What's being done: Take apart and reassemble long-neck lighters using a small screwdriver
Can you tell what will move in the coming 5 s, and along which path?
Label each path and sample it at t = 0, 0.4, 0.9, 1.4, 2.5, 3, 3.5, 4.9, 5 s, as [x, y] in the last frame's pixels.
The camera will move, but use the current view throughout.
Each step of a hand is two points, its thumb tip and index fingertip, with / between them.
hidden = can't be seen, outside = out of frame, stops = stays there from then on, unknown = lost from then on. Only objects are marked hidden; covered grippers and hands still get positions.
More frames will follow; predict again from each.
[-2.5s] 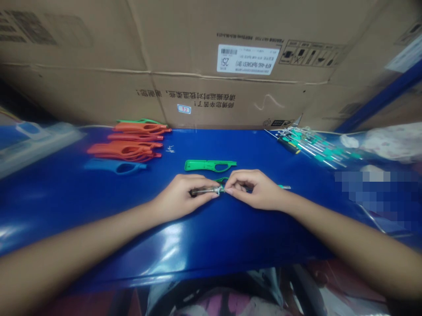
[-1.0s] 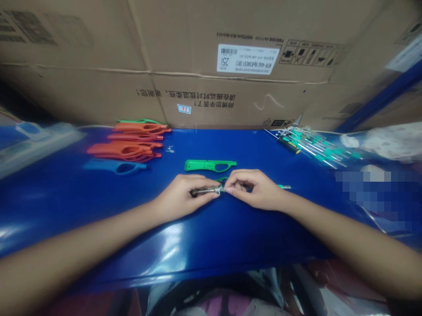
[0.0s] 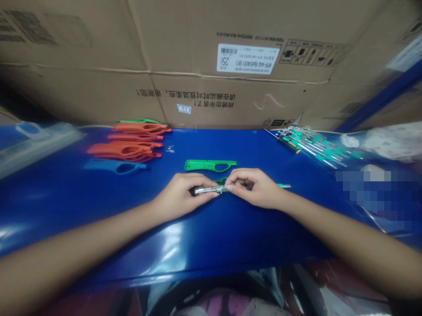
left hand: [218, 196]/[220, 190] [217, 195]/[220, 190] [217, 195]/[218, 191] [217, 195]/[218, 192] [218, 195]/[218, 191] [218, 195]/[218, 192] [218, 194]/[218, 190] [207, 192]/[211, 189] [206, 191]/[210, 189]
right hand: [227, 188]/[228, 191] [227, 189]/[227, 191] [226, 188]/[224, 191] [225, 189]/[225, 193] [223, 189]/[227, 194] [224, 189]/[227, 193] [223, 188]/[226, 193] [234, 194]/[220, 179] [233, 196]/[218, 180]

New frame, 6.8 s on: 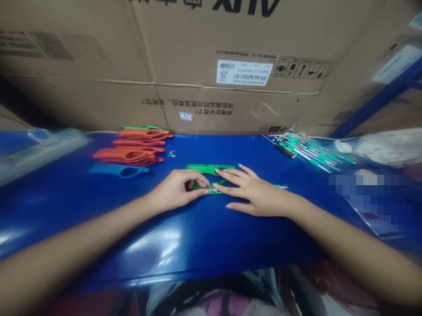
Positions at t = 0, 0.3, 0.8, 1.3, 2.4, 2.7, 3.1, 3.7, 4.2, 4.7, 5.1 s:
green long-neck lighter body with mechanism: [212, 189] [213, 188] [218, 190] [218, 190] [218, 190] [218, 190] [218, 190] [218, 190] [225, 189] [220, 188] [219, 189]
small teal lighter trigger: hidden hidden hidden hidden hidden hidden hidden [292, 132] [249, 168] [245, 171] [240, 169]
left hand: [209, 191]/[209, 187] [207, 190]/[209, 187] [199, 175]/[208, 172] [200, 176]/[205, 174] [199, 177]/[204, 176] [199, 177]/[205, 177] [202, 180]/[208, 178] [205, 181]/[211, 179] [224, 194]/[226, 178] [222, 194]/[223, 183] [221, 195]/[222, 186]
right hand: [229, 208]/[213, 188] [229, 204]/[213, 184] [244, 173]/[231, 173] [234, 178]/[235, 178] [289, 139]/[293, 134] [288, 138]/[292, 134] [284, 137]/[284, 137] [282, 138]/[280, 132] [242, 163]/[246, 160] [248, 176]/[246, 172] [245, 174]/[247, 176]

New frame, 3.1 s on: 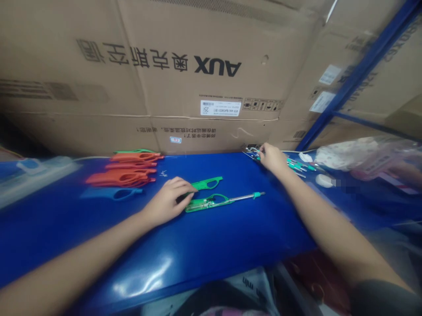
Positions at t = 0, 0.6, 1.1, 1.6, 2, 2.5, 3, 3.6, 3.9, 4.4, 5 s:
green lighter cover half: [204, 184] [203, 184] [204, 185] [204, 185] [204, 185] [204, 185] [204, 185] [204, 185] [204, 185] [204, 185] [204, 195]
small teal lighter trigger: hidden [263, 150] [232, 181] [230, 184] [226, 183] [218, 199] [215, 199] [214, 200] [216, 202] [214, 200] hidden
left hand: [193, 195]/[198, 193] [196, 196]/[201, 193] [213, 206]/[215, 191] [212, 206]/[211, 196] [211, 207]/[211, 199] [210, 208]/[212, 200] [211, 210]/[211, 200] [211, 209]/[211, 198] [211, 208]/[217, 201] [202, 194]/[207, 186] [200, 192]/[203, 191]
right hand: [259, 153]/[259, 153] [257, 155]/[255, 151] [226, 177]/[229, 174] [233, 188]/[231, 185] [230, 187]/[232, 188] [225, 198]/[225, 203] [221, 199]/[223, 204] [223, 202]/[224, 206] [224, 205]/[224, 207] [227, 192]/[218, 189] [220, 199]/[212, 182]

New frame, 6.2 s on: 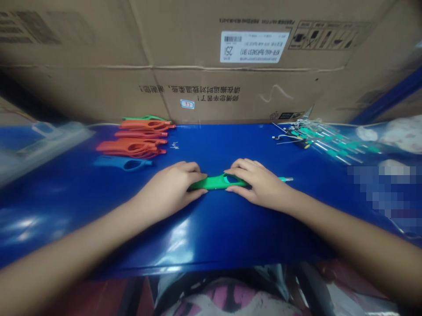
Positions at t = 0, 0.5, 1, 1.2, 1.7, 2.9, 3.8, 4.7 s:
green lighter cover half: [214, 183] [218, 175] [220, 177] [220, 181] [223, 163] [234, 150] [219, 181] [220, 176]
green long-neck lighter body with mechanism: [215, 188] [219, 180] [220, 182] [221, 187] [221, 183] [227, 182] [220, 188] [220, 180]
left hand: [205, 191]/[208, 182] [212, 185]/[217, 177] [215, 188]/[217, 178] [214, 190]/[217, 179] [214, 188]/[217, 161] [219, 202]/[233, 188] [212, 189]/[216, 181] [209, 185]/[216, 175]
right hand: [228, 190]/[223, 175] [237, 181]/[233, 175] [236, 182]/[238, 179] [234, 190]/[239, 182] [241, 171]/[242, 168] [248, 161]/[250, 161] [236, 188]/[236, 184] [241, 182]/[237, 179]

